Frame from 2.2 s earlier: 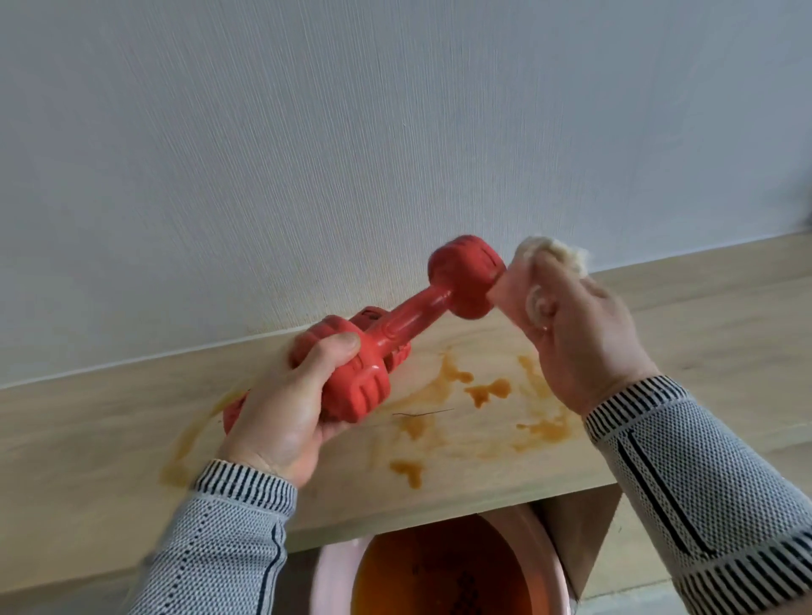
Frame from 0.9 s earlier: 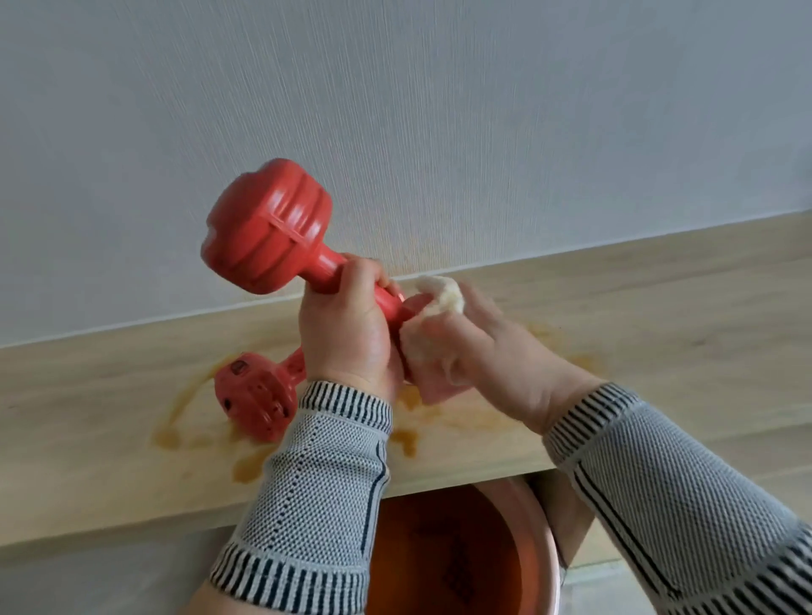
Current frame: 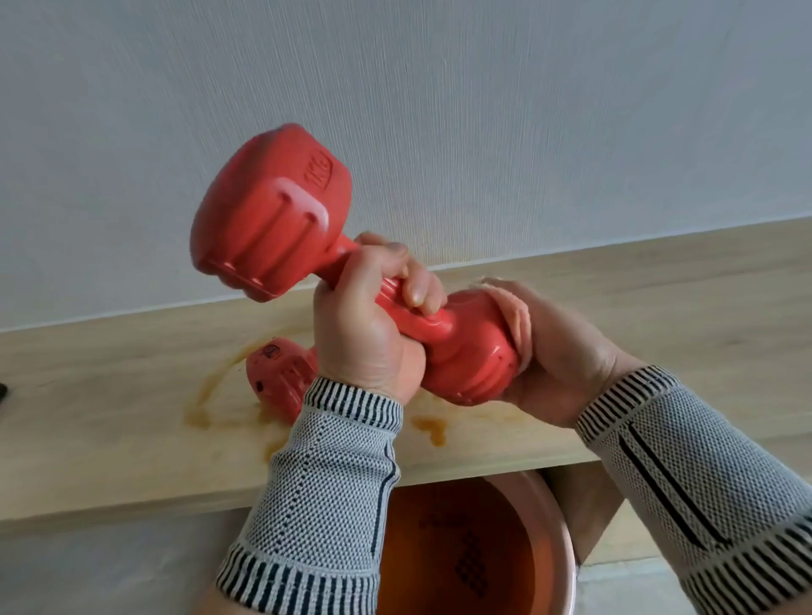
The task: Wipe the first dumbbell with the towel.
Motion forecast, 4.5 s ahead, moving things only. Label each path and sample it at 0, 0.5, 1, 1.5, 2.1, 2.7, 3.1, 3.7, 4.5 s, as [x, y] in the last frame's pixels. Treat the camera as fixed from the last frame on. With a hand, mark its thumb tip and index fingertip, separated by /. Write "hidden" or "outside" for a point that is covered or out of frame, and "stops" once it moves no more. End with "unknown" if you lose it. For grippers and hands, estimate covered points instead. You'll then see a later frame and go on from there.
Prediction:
red 1 kg dumbbell: [383, 292] [373, 294] [340, 291] [377, 293] [334, 296] [332, 296] [330, 296] [322, 302] [319, 309]
white and pink towel: [511, 317] [444, 336] [446, 322] [487, 317] [514, 315] [473, 323] [469, 330] [451, 330] [453, 335]
left hand: [420, 255]/[396, 267] [404, 227]/[404, 279] [362, 246]/[359, 275] [408, 265]/[394, 289] [341, 252]/[332, 271] [343, 252]/[341, 274] [338, 253]/[334, 274] [334, 259]/[325, 279] [326, 265]/[316, 286]
right hand: [473, 281]/[436, 314] [412, 337]/[413, 332] [422, 326]/[403, 309] [447, 289]/[428, 340] [508, 247]/[446, 295] [439, 304]/[440, 354] [438, 312]/[431, 341] [429, 342]/[462, 354] [434, 354]/[423, 358]

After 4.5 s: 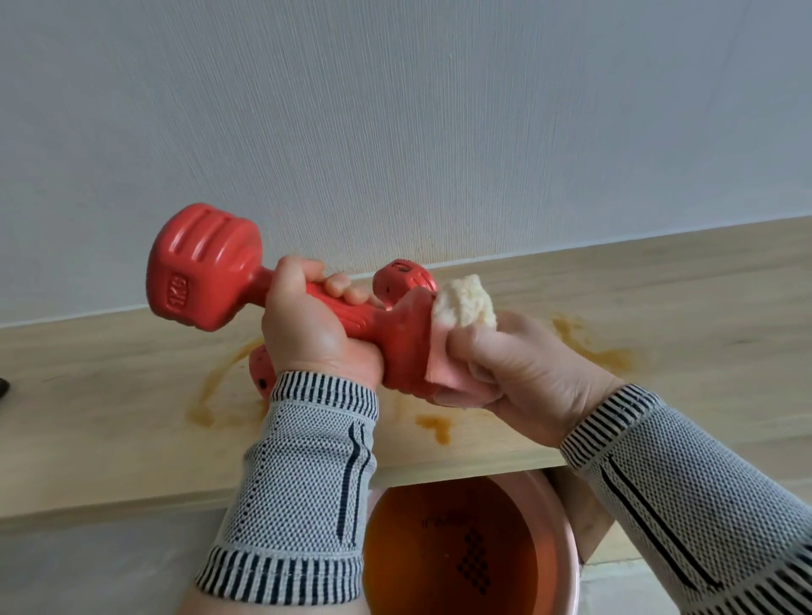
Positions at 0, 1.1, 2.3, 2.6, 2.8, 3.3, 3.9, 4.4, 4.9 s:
red 1 kg dumbbell: [322, 306] [344, 274] [344, 290] [327, 298] [339, 290] [334, 268] [312, 282] [323, 291] [327, 293]
white and pink towel: [459, 332] [475, 316] [481, 321] [464, 329] [488, 321] [482, 326] [450, 320] [471, 327] [466, 333]
left hand: [330, 261]/[319, 283] [360, 219]/[366, 244] [371, 255]/[365, 270] [354, 257]/[350, 272] [365, 253]/[356, 263] [351, 213]/[352, 242] [336, 228]/[333, 257] [348, 246]/[337, 269] [350, 252]/[340, 275]
right hand: [440, 351]/[429, 356] [446, 337]/[440, 335] [456, 307]/[446, 334] [452, 354]/[442, 359] [459, 315]/[446, 331] [459, 341]/[442, 344] [414, 329]/[411, 320] [443, 338]/[421, 348] [444, 351]/[431, 367]

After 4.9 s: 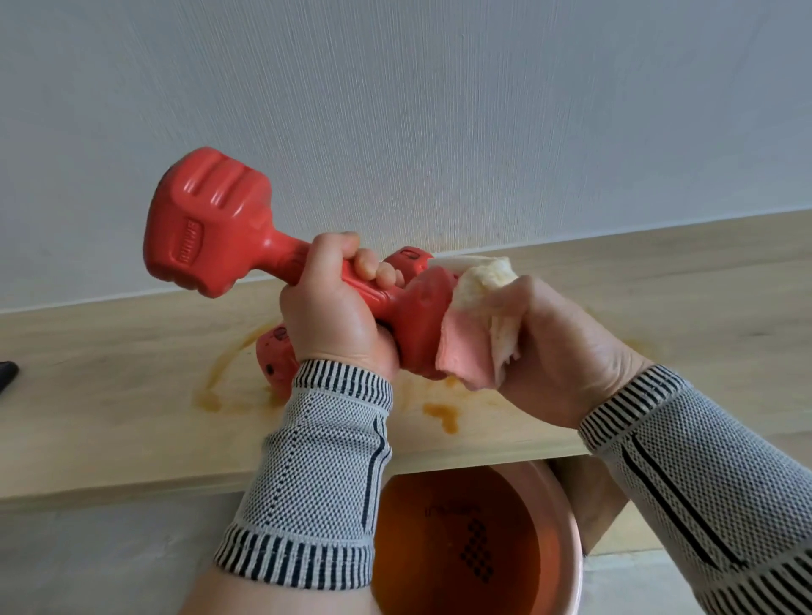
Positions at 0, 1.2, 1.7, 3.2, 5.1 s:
red 1 kg dumbbell: [336, 278] [337, 281] [363, 261] [323, 276] [342, 244]
white and pink towel: [478, 320] [500, 305] [497, 283] [487, 298] [534, 247]
left hand: [359, 236]/[350, 259] [358, 237]/[345, 263] [369, 202]/[379, 231] [336, 224]/[325, 251] [383, 208]/[408, 206]
right hand: [456, 337]/[441, 355] [466, 273]/[434, 303] [458, 323]/[449, 267] [450, 300]/[420, 312] [551, 176]/[515, 255]

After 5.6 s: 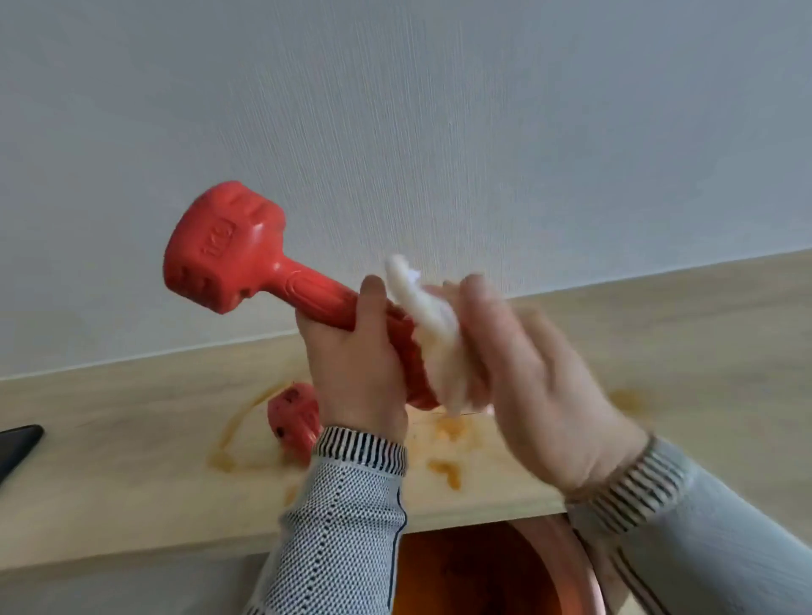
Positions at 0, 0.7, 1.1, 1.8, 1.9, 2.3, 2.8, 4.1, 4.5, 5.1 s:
red 1 kg dumbbell: [336, 304] [386, 305] [400, 304] [401, 312] [423, 310] [384, 288] [397, 337] [382, 335] [354, 316] [453, 333]
white and pink towel: [436, 339] [460, 341] [458, 339] [484, 361] [522, 340] [479, 348] [473, 378] [530, 343] [452, 336] [465, 403]
left hand: [371, 273]/[357, 285] [423, 280]/[403, 287] [443, 280]/[415, 288] [438, 292]/[432, 310] [469, 299]/[458, 319] [416, 252]/[407, 276] [425, 288]/[418, 328] [381, 273]/[371, 309] [354, 259]/[351, 286] [499, 286]/[489, 318]
right hand: [448, 298]/[412, 343] [450, 316]/[456, 292] [443, 350]/[432, 362] [463, 334]/[447, 350] [465, 341]/[444, 356] [445, 328]/[457, 314] [434, 358]/[449, 385] [473, 325]/[454, 341] [436, 345]/[468, 291] [432, 386]/[446, 356]

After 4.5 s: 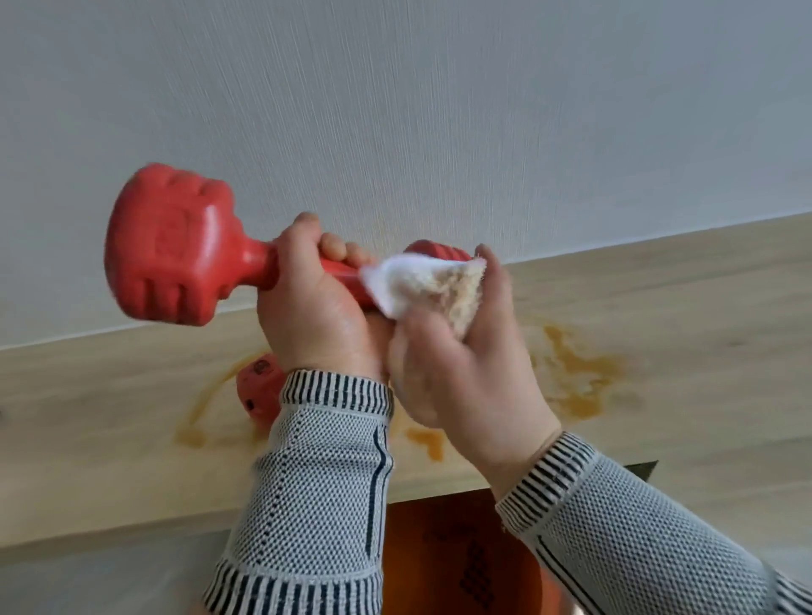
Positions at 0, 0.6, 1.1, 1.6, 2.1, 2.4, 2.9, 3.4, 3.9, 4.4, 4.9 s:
red 1 kg dumbbell: [324, 276] [431, 294] [539, 224] [555, 272] [552, 284] [547, 295] [497, 267] [454, 272] [405, 271] [417, 297] [407, 312]
white and pink towel: [431, 298] [444, 369] [507, 277] [504, 283] [569, 266] [558, 279] [529, 253] [576, 295] [511, 314] [479, 317] [520, 307]
left hand: [322, 213]/[318, 242] [482, 240]/[470, 275] [454, 258]/[508, 300] [526, 364]/[471, 277] [490, 302]/[504, 333] [527, 378]/[472, 284] [409, 284]/[451, 309] [418, 256]/[345, 202] [385, 224]/[405, 232] [435, 236]/[440, 275] [404, 212]/[388, 258]
right hand: [413, 307]/[449, 251] [410, 352]/[424, 319] [461, 261]/[476, 257] [476, 263]/[473, 280] [564, 214]/[575, 210] [551, 234]/[544, 233] [522, 232]/[491, 194] [564, 215]/[537, 239] [524, 233]/[477, 272] [464, 281]/[467, 302] [466, 288]/[435, 318]

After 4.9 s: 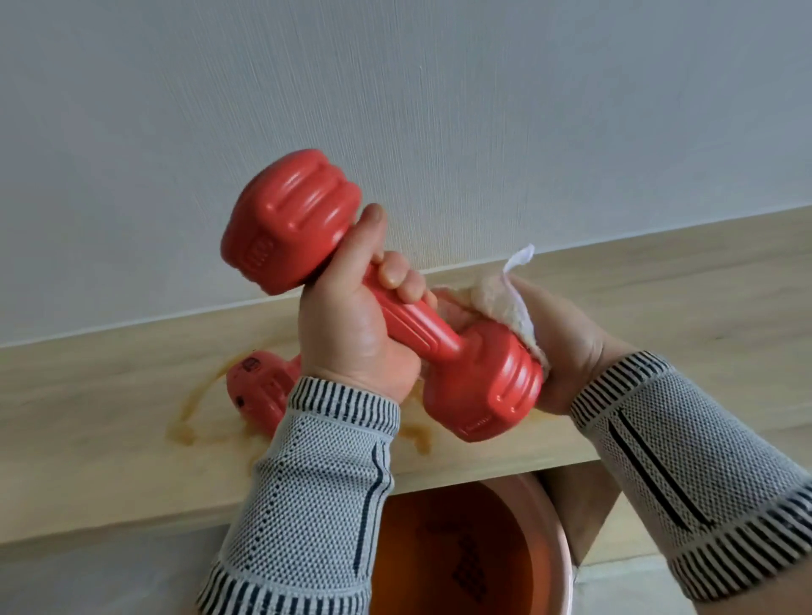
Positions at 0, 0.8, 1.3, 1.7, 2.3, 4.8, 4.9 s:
red 1 kg dumbbell: [393, 308] [331, 300] [352, 280] [363, 308] [322, 280] [674, 271] [677, 271]
white and pink towel: [506, 303] [511, 288] [443, 300] [452, 346] [452, 335] outside outside
left hand: [389, 210]/[374, 255] [269, 227]/[286, 274] [336, 217]/[351, 247] [363, 212]/[346, 261] [285, 207]/[285, 247] [684, 241]/[690, 251] [687, 241]/[694, 251]
right hand: [454, 284]/[424, 314] [450, 287]/[431, 274] [413, 330]/[431, 280] [415, 329]/[414, 336] [440, 260]/[383, 277] [796, 286]/outside [798, 284]/outside

